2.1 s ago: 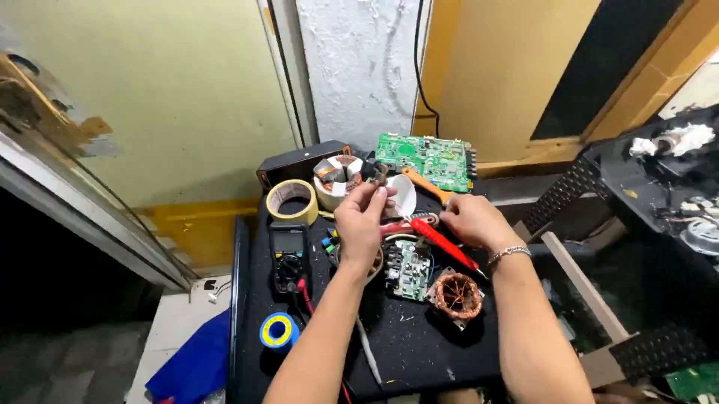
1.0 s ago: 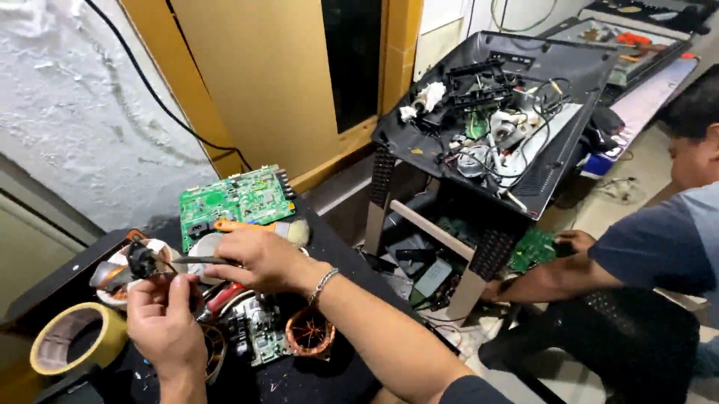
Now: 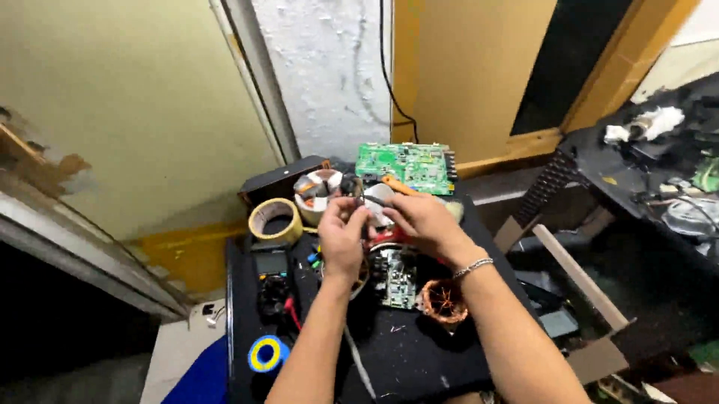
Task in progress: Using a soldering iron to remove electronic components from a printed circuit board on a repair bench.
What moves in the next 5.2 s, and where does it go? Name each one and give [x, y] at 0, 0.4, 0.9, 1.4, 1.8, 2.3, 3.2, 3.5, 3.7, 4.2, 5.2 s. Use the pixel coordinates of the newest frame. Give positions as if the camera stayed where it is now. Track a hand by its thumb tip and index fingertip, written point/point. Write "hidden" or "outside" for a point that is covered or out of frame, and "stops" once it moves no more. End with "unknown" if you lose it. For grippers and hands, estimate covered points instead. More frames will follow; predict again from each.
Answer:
yellow-handled pliers: [384, 204] [386, 202] [384, 204] [385, 205] [386, 199] [381, 210] [379, 210] [380, 211] [377, 217] [393, 208] [466, 175]
small black electronic component: [353, 189] [356, 189] [360, 187] [362, 190] [359, 191] [361, 195] [362, 194] [362, 198] [360, 219] [368, 212] [364, 204]
left hand: [365, 208]/[361, 205] [366, 209]/[363, 205] [361, 203]/[364, 204] [356, 202]/[361, 204] [347, 201]/[354, 205] [352, 204]/[362, 209] [360, 208]/[368, 215] [351, 193]/[357, 215] [350, 191]/[376, 212] [359, 200]/[381, 239] [364, 212]/[363, 211]
right hand: [385, 211]/[390, 212] [386, 209]/[394, 213] [385, 209]/[403, 218] [385, 210]/[407, 219] [391, 205]/[406, 223] [382, 217]/[402, 222] [381, 216]/[403, 222] [379, 219]/[405, 225] [372, 226]/[401, 232] [371, 223]/[380, 182] [449, 180]/[443, 168]

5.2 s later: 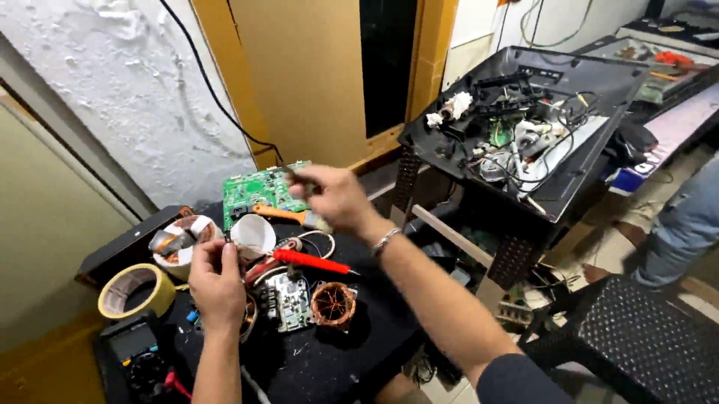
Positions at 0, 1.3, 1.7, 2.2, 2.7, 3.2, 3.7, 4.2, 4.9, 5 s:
yellow-handled pliers: [306, 183] [250, 230] stops
small black electronic component: [226, 239] [209, 239] stops
left hand: [227, 246]/[228, 246] [214, 238]/[213, 236] [214, 236]/[216, 238] [219, 236]/[223, 238] [217, 238]/[215, 236] [207, 240]/[207, 237] [211, 240]/[209, 237] [209, 244]/[212, 239] [211, 240]/[220, 239] [216, 239]/[225, 239]
right hand: [291, 192]/[284, 182] [243, 235]/[255, 237] [243, 238]/[249, 237] [246, 240]/[266, 239] [246, 241]/[269, 243] [246, 240]/[261, 241] [245, 242]/[267, 242] stops

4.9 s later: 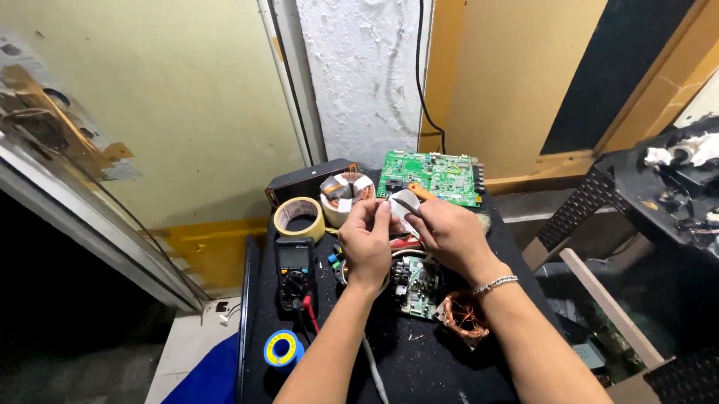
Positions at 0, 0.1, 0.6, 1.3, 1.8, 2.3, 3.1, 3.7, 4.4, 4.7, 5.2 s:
yellow-handled pliers: [411, 210] [411, 210] [408, 210] [409, 211] [408, 212] [414, 210] [479, 171] [490, 173] [501, 183] [501, 194] [501, 194]
small black electronic component: [382, 202] [384, 202] [382, 202] [384, 204] [384, 204] [390, 206] [440, 230] [392, 202] stops
left hand: [385, 204]/[392, 206] [389, 206]/[395, 208] [386, 205]/[393, 210] [387, 207]/[394, 211] [387, 206]/[393, 209] [396, 209]/[402, 213] [442, 234]/[446, 238] [389, 210]/[404, 208] [389, 207]/[395, 205] stops
right hand: [408, 217]/[426, 223] [408, 217]/[426, 224] [407, 219]/[425, 223] [401, 218]/[421, 224] [409, 220]/[426, 224] [412, 214]/[437, 228] [480, 154]/[472, 192] [478, 168]/[461, 186] [506, 176]/[492, 168] [519, 183]/[503, 185] [518, 186]/[499, 181]

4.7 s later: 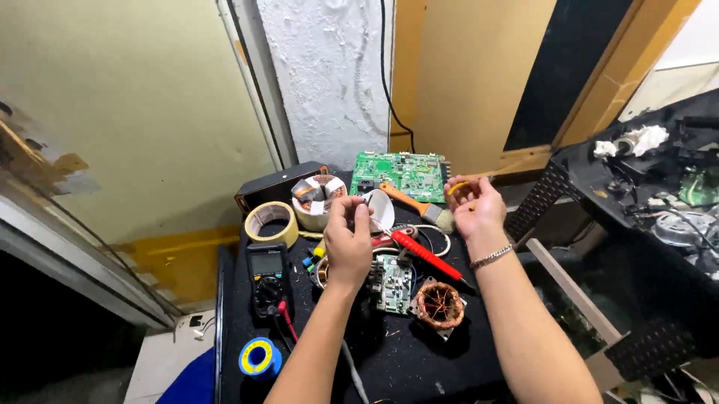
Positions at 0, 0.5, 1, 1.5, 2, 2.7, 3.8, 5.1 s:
yellow-handled pliers: [467, 190] [467, 190] [467, 192] [499, 180] [430, 176] [386, 207] [390, 209] [376, 211]
right hand: [484, 178]/[469, 181] [482, 181]/[465, 177] [477, 191]/[460, 188] [473, 167]/[456, 171] [428, 176]/[419, 184] [382, 216]/[383, 221] [388, 213]/[404, 226] [377, 218]/[388, 226]

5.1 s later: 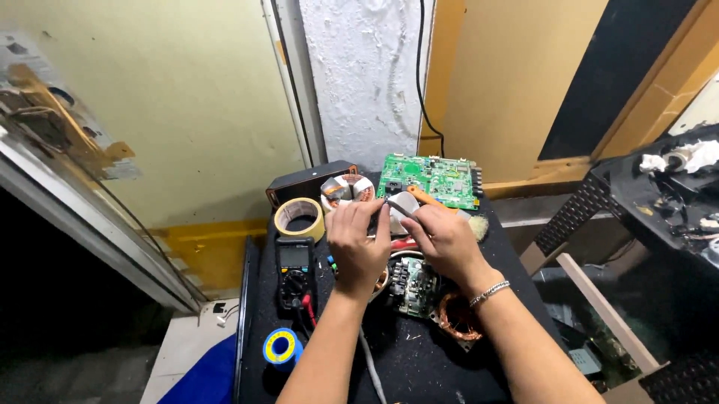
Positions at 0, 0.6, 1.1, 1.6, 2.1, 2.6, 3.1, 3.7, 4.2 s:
yellow-handled pliers: [404, 212] [404, 212] [406, 211] [407, 212] [420, 196] [411, 208] stops
right hand: [405, 220]/[415, 228] [404, 222]/[412, 228] [406, 222]/[415, 228] [408, 222]/[422, 230] [420, 206]/[424, 217] [407, 215]/[413, 217] [409, 217]/[423, 224] [410, 217]/[421, 223] [406, 218]/[417, 225]

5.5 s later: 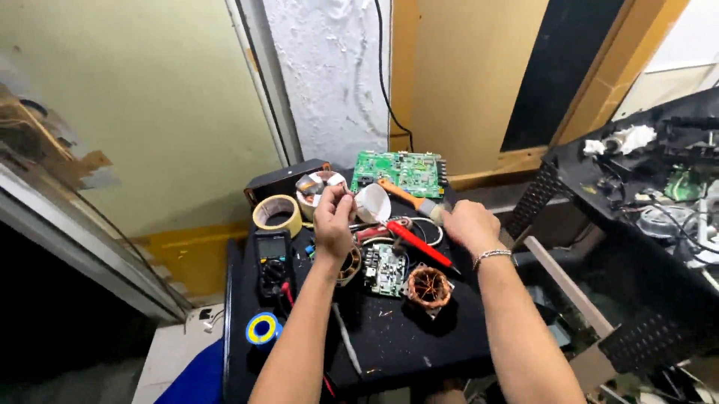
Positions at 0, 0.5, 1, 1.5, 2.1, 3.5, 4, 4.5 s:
small black electronic component: [346, 192] [342, 249] [326, 300] [341, 287] [343, 288] [365, 308] [361, 295] [353, 285]
orange-handled soldering iron: hidden hidden hidden hidden [504, 281] [466, 250] stops
left hand: [346, 197]/[354, 197] [340, 255]/[342, 253] [326, 302]/[321, 299] [349, 294]/[340, 285] [351, 298]/[341, 283] [368, 311]/[365, 303] [366, 311]/[362, 291] [357, 294]/[347, 284]
right hand: [442, 212]/[455, 219] [578, 266]/[560, 264] [491, 304]/[481, 308] [447, 259]/[442, 257] [492, 275]/[497, 270] [460, 257]/[461, 235] stops

